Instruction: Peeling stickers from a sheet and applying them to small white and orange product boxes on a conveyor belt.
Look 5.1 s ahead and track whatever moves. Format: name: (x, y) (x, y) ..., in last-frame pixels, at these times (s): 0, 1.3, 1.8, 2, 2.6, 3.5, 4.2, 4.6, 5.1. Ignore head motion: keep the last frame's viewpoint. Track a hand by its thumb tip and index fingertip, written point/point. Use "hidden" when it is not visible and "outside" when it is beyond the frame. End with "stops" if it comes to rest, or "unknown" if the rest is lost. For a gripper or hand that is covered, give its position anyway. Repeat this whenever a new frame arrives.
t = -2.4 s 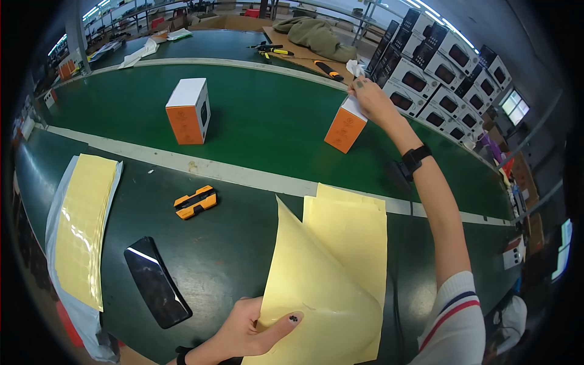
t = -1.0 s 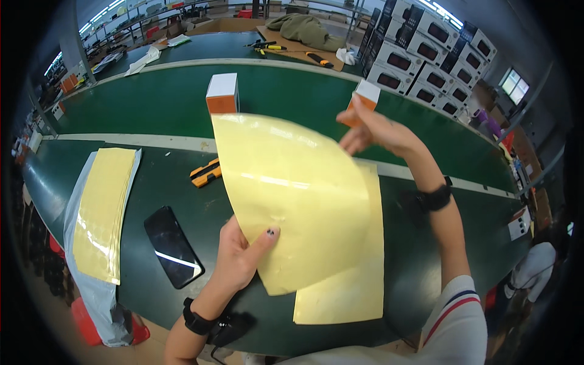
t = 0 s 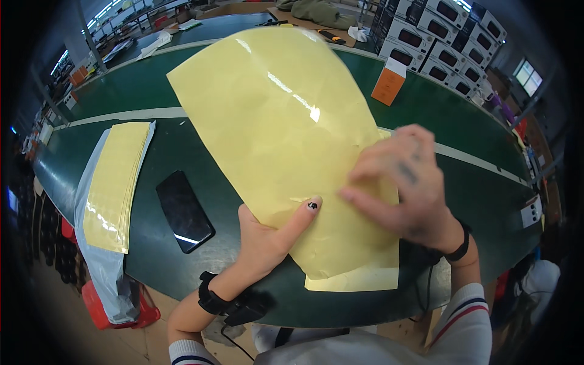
yellow sticker sheet: (287, 146) (270, 147) (262, 155) (265, 156) (278, 173) (272, 163) (285, 166) (311, 156) (320, 155)
left hand: (314, 202)/(311, 189) (306, 195)/(308, 183) (304, 194)/(305, 184) (307, 194)/(305, 183) (275, 168)/(277, 163) (278, 172)/(277, 162) (286, 171)/(285, 160) (302, 187)/(301, 166) (273, 171)/(278, 155)
right hand: (355, 185)/(361, 162) (336, 186)/(334, 174) (321, 181)/(321, 172) (321, 176)/(323, 167) (318, 49)/(321, 49) (321, 69)/(327, 69) (329, 109)/(337, 98) (357, 111)/(350, 82) (366, 119)/(374, 80)

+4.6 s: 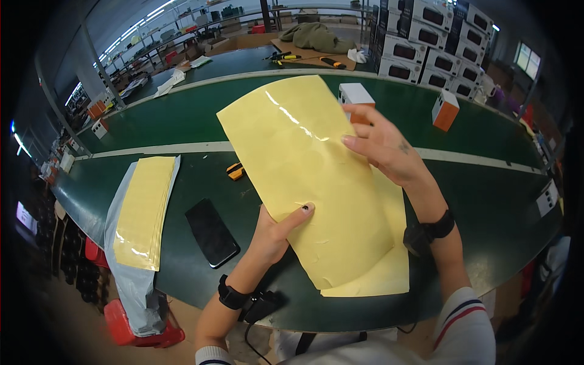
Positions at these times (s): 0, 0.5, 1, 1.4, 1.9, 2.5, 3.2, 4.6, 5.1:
yellow sticker sheet: (315, 178) (322, 177) (319, 235) (314, 238) (327, 240) (326, 247) (325, 251) (326, 240) (332, 240)
left hand: (309, 204)/(308, 187) (284, 193)/(288, 180) (307, 205)/(308, 198) (312, 212)/(312, 205) (322, 217)/(318, 213) (324, 218)/(320, 215) (324, 217)/(316, 223) (321, 210)/(313, 183) (323, 211)/(312, 183)
right hand: (347, 136)/(343, 111) (357, 141)/(362, 106) (329, 199)/(327, 185) (326, 208)/(325, 196) (331, 210)/(333, 203) (332, 216)/(332, 208) (338, 220)/(333, 210) (356, 178)/(356, 177) (351, 190)/(350, 189)

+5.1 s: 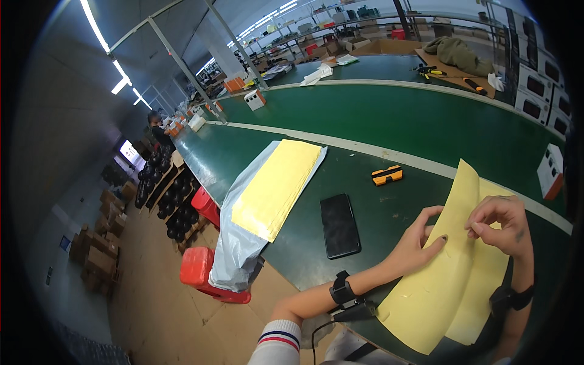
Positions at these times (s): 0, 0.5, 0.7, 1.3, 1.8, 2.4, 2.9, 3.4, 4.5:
left hand: (445, 239)/(444, 210) (445, 240)/(445, 205) (444, 239)/(443, 200) (442, 241)/(442, 199) (440, 241)/(442, 197) (443, 239)/(445, 204) (442, 237)/(444, 211) (442, 239)/(442, 217) (435, 237)/(438, 234)

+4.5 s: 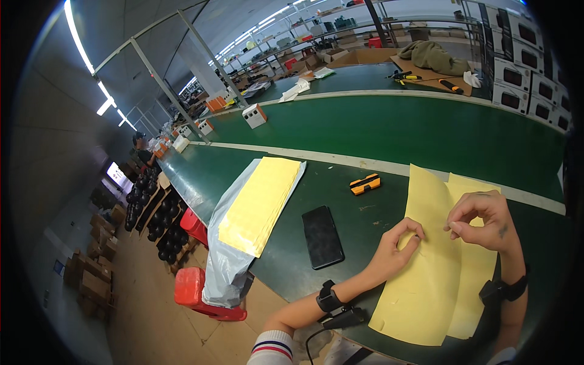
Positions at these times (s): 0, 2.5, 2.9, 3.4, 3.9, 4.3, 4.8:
clear round sticker: (446, 227) (444, 228) (443, 227) (443, 227) (444, 215) (447, 210) (455, 197)
left hand: (417, 239)/(420, 236) (414, 240)/(418, 245) (414, 240)/(418, 245) (413, 240)/(418, 246) (418, 236)/(420, 230) (414, 235)/(420, 224) (416, 238)/(428, 217)
right hand: (453, 228)/(454, 225) (451, 229)/(451, 227) (451, 229)/(451, 227) (450, 228)/(450, 226) (452, 217)/(453, 215) (456, 211)/(455, 208) (464, 196)/(461, 193)

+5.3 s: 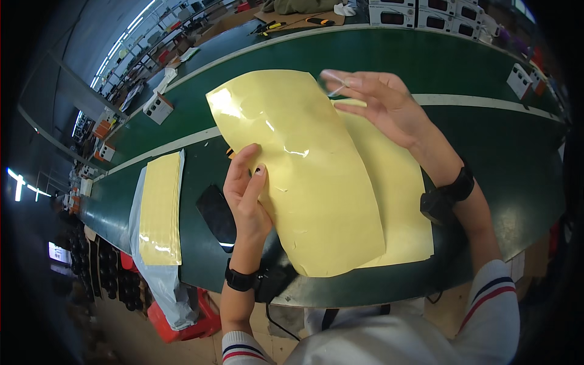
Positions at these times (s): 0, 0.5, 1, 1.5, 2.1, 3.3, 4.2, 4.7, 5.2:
yellow sticker sheet: (306, 169) (320, 185) (331, 190) (344, 183) (339, 184) (338, 179) (367, 173) (354, 183) (363, 166)
white and orange product box: (158, 109) (158, 109) (158, 109) (158, 109) (158, 109) (158, 109) (187, 90) (207, 81) (334, 183)
clear round sticker: (332, 86) (347, 138) (350, 143) (356, 137) (363, 127) (364, 129) (379, 137) (392, 143) (414, 153)
left hand: (263, 170)/(255, 144) (280, 166)/(286, 153) (296, 169)/(302, 159) (315, 217)/(344, 187) (417, 352)/(470, 341) (253, 151)/(230, 122) (191, 104)/(183, 90) (204, 96)/(200, 79) (323, 203)/(323, 178)
right hand: (358, 79)/(337, 81) (362, 132)/(350, 138) (363, 137)/(355, 143) (363, 133)/(354, 140) (370, 123)/(359, 128) (376, 125)/(362, 129) (397, 136)/(392, 140) (384, 128)/(378, 129) (428, 163)/(426, 154)

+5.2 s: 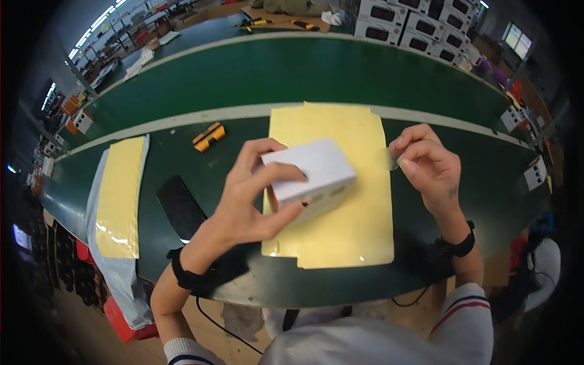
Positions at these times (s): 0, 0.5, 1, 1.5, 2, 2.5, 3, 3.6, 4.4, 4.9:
white and orange product box: (308, 181) (351, 217) (349, 215) (347, 218) (413, 209) (410, 223) (482, 199) (547, 179) (547, 179) (544, 168)
clear round sticker: (387, 159) (365, 234) (358, 231) (361, 231) hidden hidden hidden hidden hidden hidden
left hand: (292, 201)/(295, 175) (341, 243)/(353, 220) (340, 243)/(353, 224) (340, 240)/(350, 221) (333, 239)/(331, 219) (325, 244)/(299, 172) (320, 238)/(320, 194) (301, 219)/(302, 206) (326, 221)/(324, 215) (324, 226)/(321, 217)
right hand: (399, 169)/(399, 160) (382, 250)/(386, 248) (378, 247)/(381, 248) (383, 269)/(378, 269) (345, 246)/(352, 234) (362, 247)/(357, 203) (470, 215)/(486, 194) (522, 203)/(537, 198) (511, 194)/(518, 202) (514, 182)/(518, 179)

